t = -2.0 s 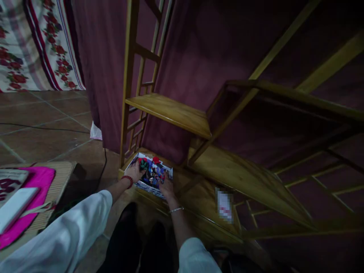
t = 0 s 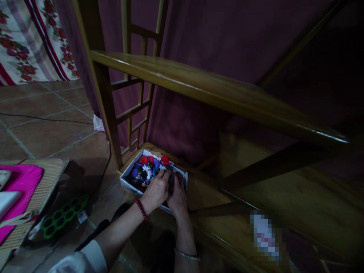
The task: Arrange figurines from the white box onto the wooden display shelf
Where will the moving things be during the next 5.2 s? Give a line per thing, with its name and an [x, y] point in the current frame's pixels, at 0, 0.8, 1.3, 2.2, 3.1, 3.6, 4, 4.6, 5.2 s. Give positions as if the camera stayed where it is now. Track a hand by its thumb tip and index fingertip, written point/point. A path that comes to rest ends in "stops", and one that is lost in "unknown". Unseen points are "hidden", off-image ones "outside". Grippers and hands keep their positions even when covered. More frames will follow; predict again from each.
left hand: [168, 181]/[175, 171] [166, 175]/[173, 168] [145, 177]/[147, 165] [144, 180]/[145, 176] [148, 188]/[152, 174] [139, 184]/[146, 178] unknown
right hand: [168, 185]/[171, 172] [169, 183]/[168, 178] [175, 183]/[174, 178] [177, 182]/[175, 177] stops

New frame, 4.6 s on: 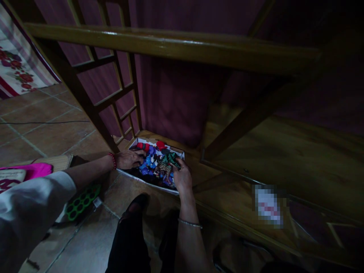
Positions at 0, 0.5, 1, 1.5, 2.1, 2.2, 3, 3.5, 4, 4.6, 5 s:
dark green figurine: [169, 160] [170, 157] [171, 159] [170, 159] [172, 158] [172, 158] [172, 159] [172, 160] [172, 160] [173, 158] [162, 160]
left hand: [139, 166]/[142, 168] [150, 159]/[155, 148] [150, 158]/[153, 153] [139, 161]/[147, 157] [157, 157]/[162, 146] [160, 157]/[165, 147] [150, 151]/[152, 143] [150, 160]/[157, 150] unknown
right hand: [173, 165]/[172, 159] [173, 165]/[172, 158] [174, 166]/[173, 158] [174, 165]/[174, 157] [175, 164]/[174, 157] [175, 164]/[175, 158] [175, 164]/[174, 158] [175, 164]/[175, 157] [175, 164]/[174, 157] [174, 163]/[174, 157] [167, 161]/[165, 156]

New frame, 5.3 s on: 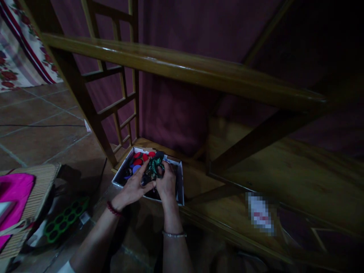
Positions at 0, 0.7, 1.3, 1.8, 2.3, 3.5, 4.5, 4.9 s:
clear deer figurine: hidden hidden [146, 177] [146, 177] [146, 177] [146, 177] [156, 170] [156, 170]
dark green figurine: [156, 167] [143, 162] [140, 158] [141, 159] [142, 159] [143, 157] [147, 153] [147, 154]
white box of figurines: [150, 176] [150, 176] [150, 176] [150, 176] [150, 176] [149, 175] [158, 171] [157, 171]
left hand: [155, 182]/[150, 160] [144, 172]/[138, 152] [142, 166]/[137, 153] [142, 167]/[137, 153] [143, 168]/[139, 154] [142, 165]/[140, 156] [146, 161]/[140, 147] [146, 162]/[142, 149]
right hand: [160, 168]/[159, 161] [148, 176]/[151, 155] [168, 176]/[162, 168] [170, 190]/[163, 187] [166, 187]/[162, 178] [151, 201]/[152, 203] [158, 178]/[156, 176] [163, 176]/[163, 166]

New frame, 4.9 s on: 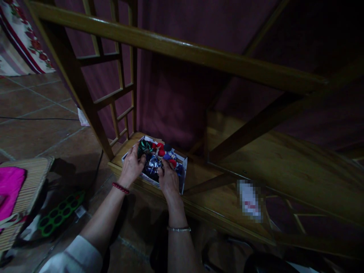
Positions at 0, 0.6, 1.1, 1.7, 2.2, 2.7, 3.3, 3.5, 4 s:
clear deer figurine: [154, 163] [155, 164] [167, 163] [169, 158] [166, 157] [166, 160] [165, 162] [165, 163] [162, 165]
dark green figurine: [145, 148] [150, 152] [146, 154] [149, 157] [143, 154] stops
left hand: [144, 155]/[140, 142] [147, 158]/[147, 144] [142, 158]/[141, 145] [149, 157]/[154, 150] [162, 162]/[163, 159] [161, 166]/[160, 163] [162, 169]/[162, 166] [162, 168]/[162, 161] [157, 166]/[161, 161]
right hand: [160, 169]/[161, 159] [161, 170]/[160, 163] [174, 168]/[172, 160] [175, 166]/[174, 157] [173, 166]/[171, 156] [170, 166]/[169, 158] [169, 167]/[166, 161] [168, 168]/[166, 161] [164, 189]/[161, 178]

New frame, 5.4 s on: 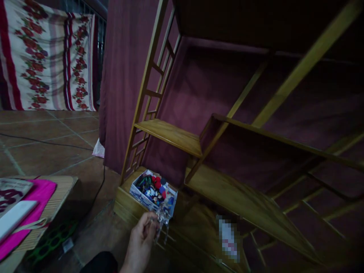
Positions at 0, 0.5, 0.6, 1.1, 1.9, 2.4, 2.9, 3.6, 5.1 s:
clear deer figurine: [163, 215] [167, 225] [169, 228] [178, 249] outside outside [267, 267] [236, 244] hidden

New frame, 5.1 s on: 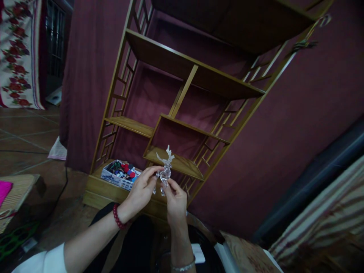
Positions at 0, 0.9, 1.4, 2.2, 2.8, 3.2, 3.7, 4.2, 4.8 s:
clear deer figurine: [165, 172] [173, 161] [175, 160] [174, 159] [166, 161] [169, 161] [176, 157] [193, 151] [219, 135]
left hand: [157, 176]/[164, 169] [167, 165]/[168, 164] [170, 163]/[169, 162] [170, 164]/[169, 165] [163, 167]/[159, 171] [168, 166]/[164, 170] [174, 163]/[170, 163] [190, 157]/[188, 156] [212, 147]/[216, 141]
right hand: [163, 182]/[163, 177] [171, 167]/[170, 166] [172, 165]/[172, 162] [172, 166]/[171, 165] [164, 169]/[163, 167] [167, 169]/[167, 167] [175, 165]/[174, 163] [191, 159]/[190, 157] [216, 143]/[216, 142]

